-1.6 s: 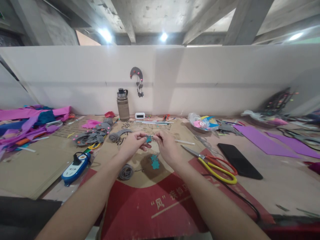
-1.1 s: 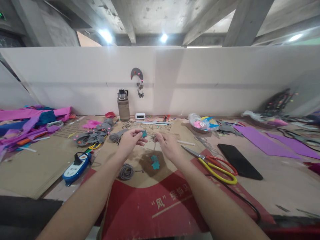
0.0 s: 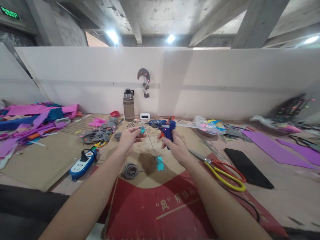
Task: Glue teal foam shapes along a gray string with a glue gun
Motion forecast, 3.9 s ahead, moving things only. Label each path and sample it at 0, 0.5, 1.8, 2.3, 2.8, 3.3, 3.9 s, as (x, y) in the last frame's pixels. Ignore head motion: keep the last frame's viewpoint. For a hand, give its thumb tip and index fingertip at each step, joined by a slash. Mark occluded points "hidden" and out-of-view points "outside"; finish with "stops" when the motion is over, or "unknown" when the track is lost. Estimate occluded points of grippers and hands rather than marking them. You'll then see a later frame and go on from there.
small teal foam shape: (142, 130) (143, 130) (146, 134) (149, 134) (151, 137) (154, 139) (154, 140)
blue glue gun: (166, 127) (162, 129) (171, 136) (181, 144) stops
gray string: (153, 147) (153, 147) (154, 149) (155, 151) (157, 157) stops
left hand: (142, 129)/(143, 129) (143, 130)/(142, 129) (146, 131)/(144, 131) (149, 132)/(147, 132) (152, 136)/(151, 135) (154, 137)/(155, 135) (155, 138)/(156, 136)
right hand: (164, 137)/(162, 134) (161, 138)/(161, 139) (169, 140)/(170, 142) (152, 141)/(156, 134) (160, 134)/(158, 139) (159, 134)/(160, 145) (159, 136)/(158, 143)

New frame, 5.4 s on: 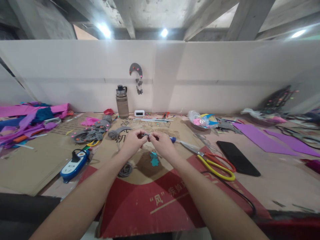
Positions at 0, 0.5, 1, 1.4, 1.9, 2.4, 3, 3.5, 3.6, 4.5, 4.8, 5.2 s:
small teal foam shape: (147, 135) (149, 136) (147, 136) (148, 135) (148, 135) (148, 135) (151, 136) (152, 135) (153, 135) (151, 139) (149, 135) (141, 127)
gray string: (150, 155) (151, 154) (150, 154) (151, 154) (151, 154) (151, 154) (151, 153) (151, 153) (151, 153) (151, 154) (150, 154) (147, 139)
left hand: (147, 137)/(149, 136) (148, 137)/(150, 137) (147, 134)/(147, 134) (150, 135)/(149, 134) (148, 133)/(146, 134) (148, 132)/(146, 132) (152, 138)/(152, 135) (142, 126)/(148, 132) (141, 126)/(145, 129) (150, 136)/(151, 137) (148, 133)/(148, 135) (140, 127)/(140, 127)
right hand: (151, 136)/(150, 142) (151, 137)/(150, 143) (150, 135)/(151, 135) (152, 134)/(152, 136) (152, 134)/(151, 134) (151, 134)/(152, 138) (155, 134)/(155, 136) (156, 134)/(157, 136) (157, 133)/(158, 136) (153, 136)/(155, 139) (151, 136)/(152, 136) (151, 138)/(148, 144)

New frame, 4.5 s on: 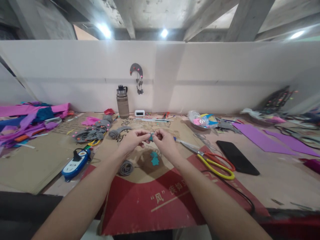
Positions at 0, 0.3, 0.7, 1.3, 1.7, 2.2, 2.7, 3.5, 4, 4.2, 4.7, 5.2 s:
small teal foam shape: (151, 138) (149, 135) (141, 127) (135, 123) stops
blue glue gun: (174, 139) (174, 139) (174, 139) (174, 139) (164, 139) (157, 121) (158, 123) (155, 126) stops
gray string: (151, 153) (151, 153) (148, 138) (138, 151) stops
left hand: (151, 135)/(151, 136) (148, 133)/(148, 134) (141, 126)/(140, 126) (134, 123)/(134, 122) stops
right hand: (153, 136)/(155, 138) (152, 135)/(152, 135) (151, 137)/(148, 143) (170, 133)/(171, 138) (166, 142)/(168, 143) (159, 133)/(156, 129) (155, 136)/(153, 134) stops

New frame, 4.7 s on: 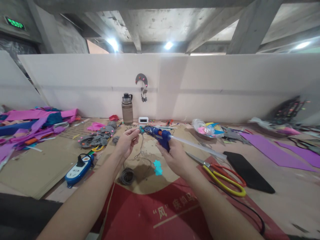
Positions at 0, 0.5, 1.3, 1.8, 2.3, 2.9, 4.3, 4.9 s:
small teal foam shape: (142, 130) (141, 129) (141, 129) (146, 133) (148, 137) (153, 140) (157, 140) (154, 144)
blue glue gun: (161, 135) (161, 135) (170, 138) (177, 147) stops
gray string: (142, 158) (142, 157) (142, 158) (143, 155) (146, 159) stops
left hand: (140, 130)/(140, 131) (139, 130)/(139, 130) (139, 130)/(139, 129) (144, 133)/(143, 132) (148, 136)/(146, 135) (152, 139)/(152, 138) (148, 140)/(148, 141) (153, 144)/(153, 144)
right hand: (159, 144)/(157, 140) (159, 144)/(158, 139) (167, 143)/(170, 145) (151, 137)/(154, 133) (150, 136)/(150, 136) (153, 137)/(154, 139) (160, 137)/(161, 141) (156, 142)/(157, 144)

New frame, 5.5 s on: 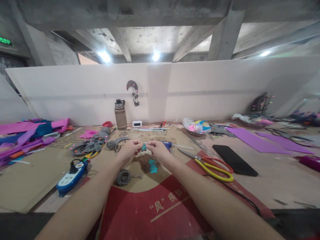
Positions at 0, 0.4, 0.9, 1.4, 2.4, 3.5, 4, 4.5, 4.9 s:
left hand: (144, 145)/(143, 148) (145, 145)/(143, 147) (147, 144)/(146, 146) (145, 142)/(144, 141) (147, 143)/(147, 143) (146, 141)/(145, 144) (148, 143)/(146, 145) (148, 142)/(145, 146) (144, 135)/(144, 138)
right hand: (145, 146)/(146, 147) (146, 145)/(147, 147) (148, 143)/(149, 145) (147, 144)/(147, 140) (148, 142)/(149, 143) (147, 142)/(151, 139) (148, 142)/(150, 138) (145, 142)/(147, 138) (146, 138)/(145, 140)

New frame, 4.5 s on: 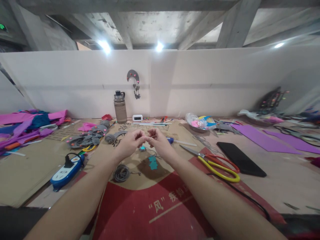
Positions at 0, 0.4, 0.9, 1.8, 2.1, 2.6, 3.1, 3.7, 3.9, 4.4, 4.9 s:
left hand: (149, 137)/(144, 141) (144, 130)/(144, 133) (146, 136)/(147, 137) (147, 135)/(149, 135) (144, 138)/(147, 138) (145, 136)/(146, 139) (147, 138)/(149, 138) (145, 132)/(145, 137) (146, 133)/(146, 137) (147, 136)/(146, 139) (146, 136)/(144, 139)
right hand: (145, 136)/(148, 132) (146, 133)/(145, 134) (147, 133)/(146, 136) (147, 133)/(146, 138) (145, 136)/(146, 138) (146, 138)/(144, 137) (147, 138)/(145, 137) (148, 133)/(149, 129) (148, 134)/(148, 131) (150, 131)/(151, 141) (147, 135)/(143, 133)

